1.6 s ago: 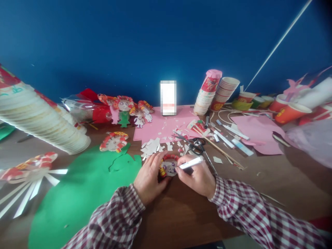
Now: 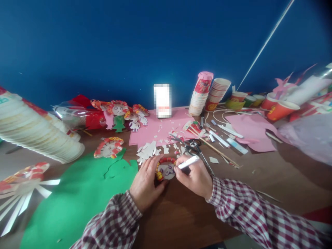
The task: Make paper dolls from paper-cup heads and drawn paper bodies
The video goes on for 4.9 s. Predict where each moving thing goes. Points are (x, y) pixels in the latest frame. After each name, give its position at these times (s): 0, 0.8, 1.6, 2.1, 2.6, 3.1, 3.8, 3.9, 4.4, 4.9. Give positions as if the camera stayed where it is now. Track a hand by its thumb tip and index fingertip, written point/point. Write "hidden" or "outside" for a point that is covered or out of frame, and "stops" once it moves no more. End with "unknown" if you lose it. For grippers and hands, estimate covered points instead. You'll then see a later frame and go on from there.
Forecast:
white marker with purple tip: (187, 163) (187, 162) (184, 166) (193, 158) (217, 141) (222, 173) (230, 165) (232, 160) (217, 139) (216, 140)
left hand: (164, 178)/(165, 156) (164, 178)/(165, 156) (165, 179)/(165, 156) (164, 179)/(164, 156) (164, 177)/(163, 155) (165, 175)/(161, 154) (164, 173)/(157, 153) (162, 174)/(156, 154) (145, 225)/(151, 208) (146, 222)/(153, 208)
right hand: (176, 168)/(177, 169) (176, 167)/(177, 168) (173, 171)/(174, 170) (179, 160)/(181, 163) (207, 139)/(207, 128) (212, 176)/(214, 154) (233, 171)/(229, 154) (234, 166)/(227, 155) (215, 140)/(216, 140) (216, 141)/(217, 142)

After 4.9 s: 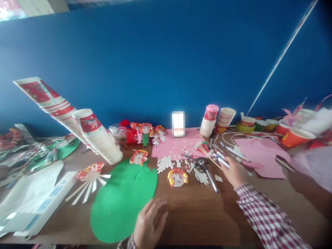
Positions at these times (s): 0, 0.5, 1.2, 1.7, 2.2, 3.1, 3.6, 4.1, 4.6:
paper doll head with red-yellow hair and drawn face: (177, 178) (177, 178) (178, 179) (172, 188) (168, 191) (166, 190) (166, 180) (168, 178) (167, 178)
white paper doll body cutout: (202, 177) (202, 177) (202, 177) (202, 177) (202, 177) (189, 197) (190, 190) stops
left hand: (163, 212)/(168, 203) (160, 186)/(161, 180) (173, 182)/(172, 169) (171, 190)/(166, 178) (168, 189)/(164, 179) (164, 186)/(161, 179) (162, 178)/(163, 172) (161, 177)/(165, 173) (161, 177)/(166, 174)
right hand: (221, 162)/(223, 162) (222, 160)/(223, 159) (226, 161)/(225, 158) (223, 163)/(222, 161) (212, 170)/(211, 168) (191, 194)/(190, 190) (192, 187)/(187, 183) (192, 189)/(189, 182) (195, 193)/(193, 185)

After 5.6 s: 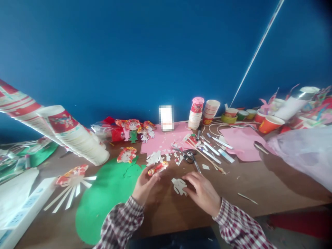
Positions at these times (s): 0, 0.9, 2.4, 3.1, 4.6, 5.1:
white and pale blue glue tube: (226, 156) hidden (173, 176) (176, 171) (173, 174) (177, 171)
left hand: (159, 172)/(155, 165) (160, 190)/(159, 177) (187, 221)/(184, 198) stops
right hand: (186, 186)/(183, 179) (225, 154)/(223, 150) (174, 179)/(169, 171) (177, 173)/(173, 165) (175, 176)/(170, 166) (177, 174)/(174, 166)

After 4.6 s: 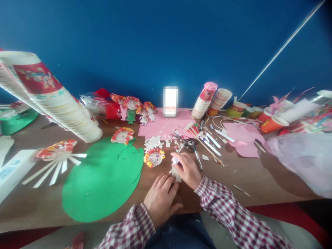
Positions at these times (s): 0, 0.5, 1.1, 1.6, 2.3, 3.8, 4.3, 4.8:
paper doll head with red-yellow hair and drawn face: (154, 158) (154, 158) (154, 158) (154, 158) (154, 158) (161, 154) (157, 162) (160, 162)
white and pale blue glue tube: (175, 161) (180, 159) (185, 157) (179, 164) (181, 164) (190, 153) (182, 155) (167, 148)
left hand: (182, 205)/(180, 185) (182, 206)/(180, 185) (182, 205)/(181, 184) (183, 206)/(181, 185) (183, 206)/(180, 184) (158, 158)/(160, 153) (152, 165)/(154, 154) (164, 170)/(162, 162)
right hand: (175, 163)/(171, 153) (178, 162)/(176, 153) (184, 159)/(184, 151) (178, 166)/(174, 158) (179, 166)/(176, 157) (188, 153)/(191, 148) (179, 156)/(181, 148) (163, 150)/(163, 144)

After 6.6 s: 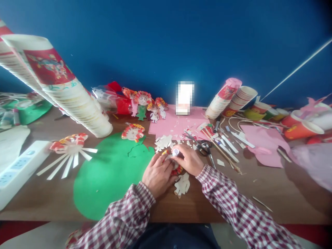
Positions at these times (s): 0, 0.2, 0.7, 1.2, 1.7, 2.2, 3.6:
white and pale blue glue tube: (176, 152) (178, 153) (180, 151) (181, 152) (176, 155) (177, 154) (192, 150)
right hand: (172, 156)/(172, 152) (174, 157)/(174, 151) (177, 154)/(174, 150) (181, 155)/(175, 151) (176, 158)/(173, 155) (174, 158)/(174, 155) (204, 145)/(196, 142)

